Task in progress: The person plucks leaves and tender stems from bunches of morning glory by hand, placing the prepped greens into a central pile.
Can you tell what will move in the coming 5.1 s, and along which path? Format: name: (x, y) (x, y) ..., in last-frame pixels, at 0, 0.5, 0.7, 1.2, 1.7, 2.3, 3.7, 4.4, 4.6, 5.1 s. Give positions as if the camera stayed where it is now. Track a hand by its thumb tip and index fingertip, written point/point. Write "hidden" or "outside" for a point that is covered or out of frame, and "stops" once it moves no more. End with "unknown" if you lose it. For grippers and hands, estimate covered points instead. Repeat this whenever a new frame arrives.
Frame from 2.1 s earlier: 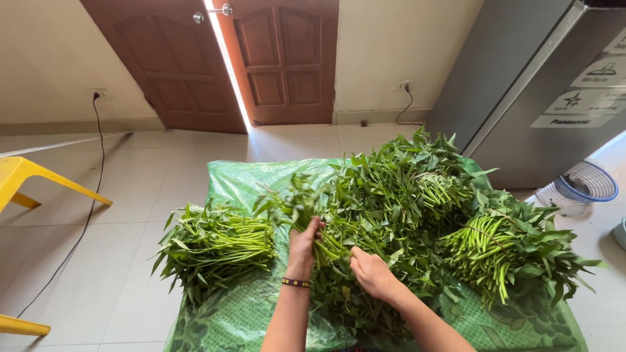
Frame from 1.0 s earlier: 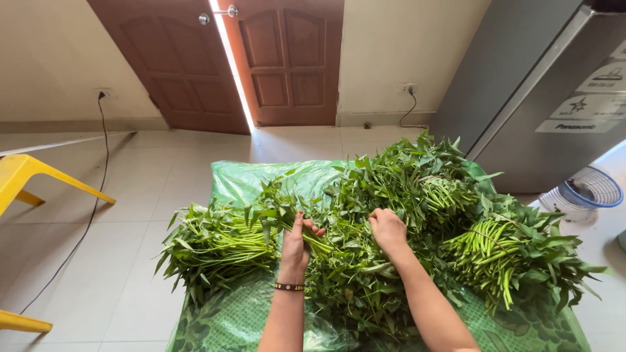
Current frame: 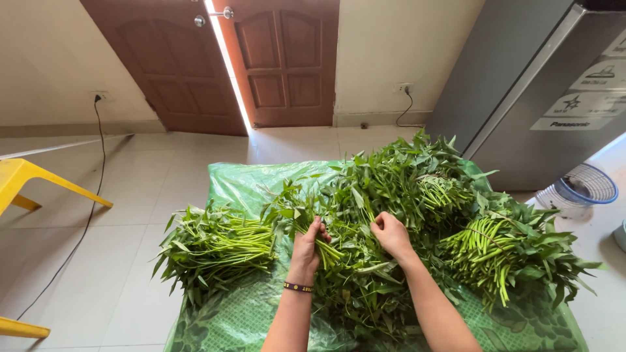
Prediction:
bunch of morning glory: (303, 221) (321, 219) (317, 219) (306, 210) (306, 209) (290, 215) (290, 213) (301, 213) stops
left hand: (317, 219)/(319, 224) (332, 225)/(341, 225) (329, 223)/(333, 228) (320, 215)/(323, 215) (321, 219)/(321, 216) (305, 218)/(309, 219) (303, 213)/(306, 214) (315, 216)/(317, 217) stops
right hand: (371, 225)/(377, 225) (358, 254)/(360, 247) (350, 252)/(353, 248) (337, 232)/(341, 237) (333, 224)/(340, 225) (350, 260)/(355, 263) (375, 248)/(370, 256) (364, 241)/(362, 240) (380, 237)/(377, 237) (363, 237)/(358, 244)

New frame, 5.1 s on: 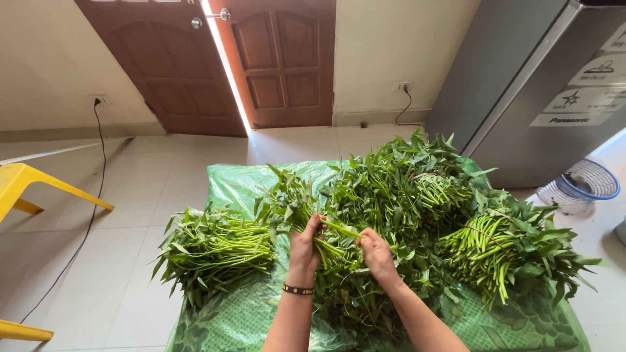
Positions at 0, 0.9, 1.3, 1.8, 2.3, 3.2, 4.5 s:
bunch of morning glory: (301, 214) (301, 211) (301, 215) (288, 215) (265, 216) (278, 211) (222, 229)
left hand: (316, 216)/(318, 217) (319, 215)/(325, 216) (325, 220)/(330, 220) (311, 216)/(316, 216) (277, 214)/(288, 218) (299, 212)/(310, 214) (145, 206)/(128, 215)
right hand: (362, 235)/(358, 242) (372, 222)/(351, 218) (359, 224)/(345, 217) (359, 208)/(344, 204) (318, 237)/(315, 240) (349, 224)/(352, 197) (259, 232)/(258, 226)

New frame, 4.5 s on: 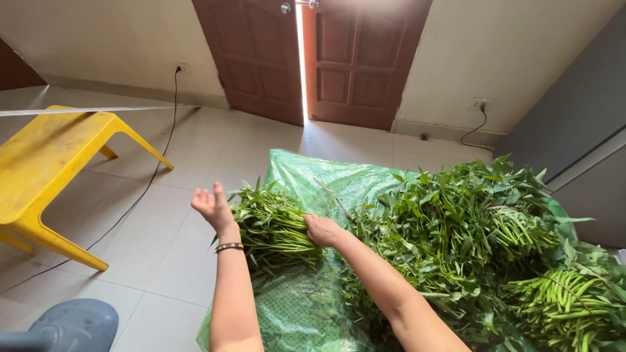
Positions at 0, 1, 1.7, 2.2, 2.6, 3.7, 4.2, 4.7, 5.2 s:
bunch of morning glory: hidden hidden (391, 222) (433, 225) (398, 222) (377, 218) (383, 223) (379, 218) (390, 222)
left hand: (215, 181)/(197, 185) (351, 213)/(349, 213) (387, 229)/(384, 227) (426, 257)/(411, 244) (403, 230)/(407, 227) (377, 215)/(385, 210) (384, 217)/(389, 217) (379, 212)/(386, 215) (388, 217)/(388, 223)
right hand: (308, 229)/(308, 222) (403, 283)/(390, 271) (418, 266)/(415, 256) (434, 245)/(429, 235) (419, 264)/(428, 242) (424, 282)/(427, 276) (440, 304)/(443, 297) (439, 315)/(446, 306) (406, 244)/(403, 233)

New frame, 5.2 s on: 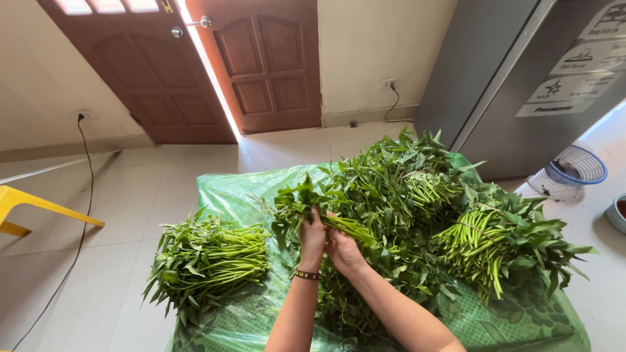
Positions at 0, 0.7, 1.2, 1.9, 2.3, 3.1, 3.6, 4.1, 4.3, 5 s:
bunch of morning glory: (316, 212) (295, 206) (302, 209) (290, 210) (294, 211) (293, 209) (287, 209) (292, 213) (289, 213) (295, 213)
left hand: (314, 208)/(318, 214) (299, 211)/(299, 200) (315, 216)/(313, 215) (291, 201)/(297, 209) (294, 203)/(292, 206) (292, 198)/(296, 206) (284, 198)/(286, 204) (285, 205)/(292, 213) (283, 203)/(289, 206) (292, 202)/(298, 205)
right hand: (331, 228)/(328, 219) (378, 234)/(372, 229) (328, 221)/(332, 224) (365, 247)/(367, 250) (346, 243)/(350, 243) (352, 235)/(355, 232) (363, 239)/(363, 238) (345, 248)/(339, 249) (349, 262)/(350, 269) (341, 237)/(340, 240)

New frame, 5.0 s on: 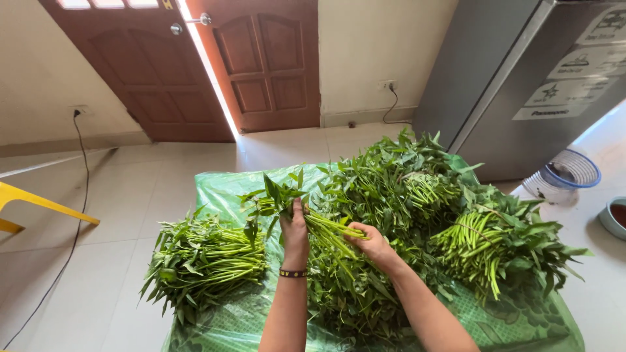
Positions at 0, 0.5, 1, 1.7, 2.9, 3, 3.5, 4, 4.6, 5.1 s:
bunch of morning glory: (298, 210) (297, 213) (302, 213) (313, 218) (327, 197) (326, 198) (306, 213) (298, 217) (275, 217) (318, 210)
left hand: (295, 199)/(302, 202) (292, 199)/(302, 201) (296, 201)/(306, 206) (309, 203)/(318, 205) (329, 220)/(333, 209) (343, 224)/(345, 217) (305, 199)/(315, 206) (293, 204)/(306, 212) (280, 209)/(291, 211) (338, 223)/(337, 224)
right hand: (344, 235)/(343, 239) (355, 247)/(350, 232) (356, 244)/(358, 244) (347, 244)/(343, 233) (335, 228)/(329, 227) (334, 229)/(332, 223) (342, 248)/(341, 253) (369, 230)/(367, 234) (373, 242)/(371, 237) (351, 231)/(353, 226)

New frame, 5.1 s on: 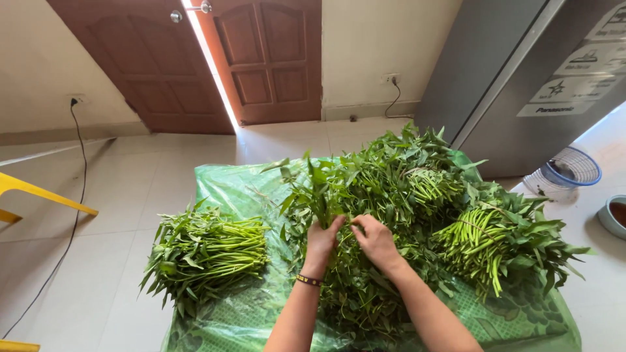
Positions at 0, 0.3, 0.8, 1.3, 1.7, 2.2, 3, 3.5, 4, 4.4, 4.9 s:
bunch of morning glory: (320, 205) (302, 202) (300, 202) (304, 203) (286, 204) (314, 203) (322, 200) (297, 203) (320, 207) (311, 204) (297, 203)
left hand: (340, 218)/(338, 219) (327, 208)/(329, 214) (324, 210)/(328, 213) (326, 211)/(330, 215) (304, 206)/(308, 202) (333, 212)/(337, 213) (339, 215)/(341, 215) (314, 206)/(313, 204) (335, 219)/(336, 221) (329, 214)/(328, 217) (314, 207)/(316, 211)
right hand: (353, 227)/(355, 222) (353, 248)/(353, 238) (349, 240)/(352, 238) (361, 232)/(361, 235) (378, 223)/(382, 223) (377, 227)/(380, 222) (345, 212)/(345, 211) (349, 243)/(349, 240) (343, 235)/(338, 241) (339, 235)/(340, 244) (341, 245)/(333, 240)

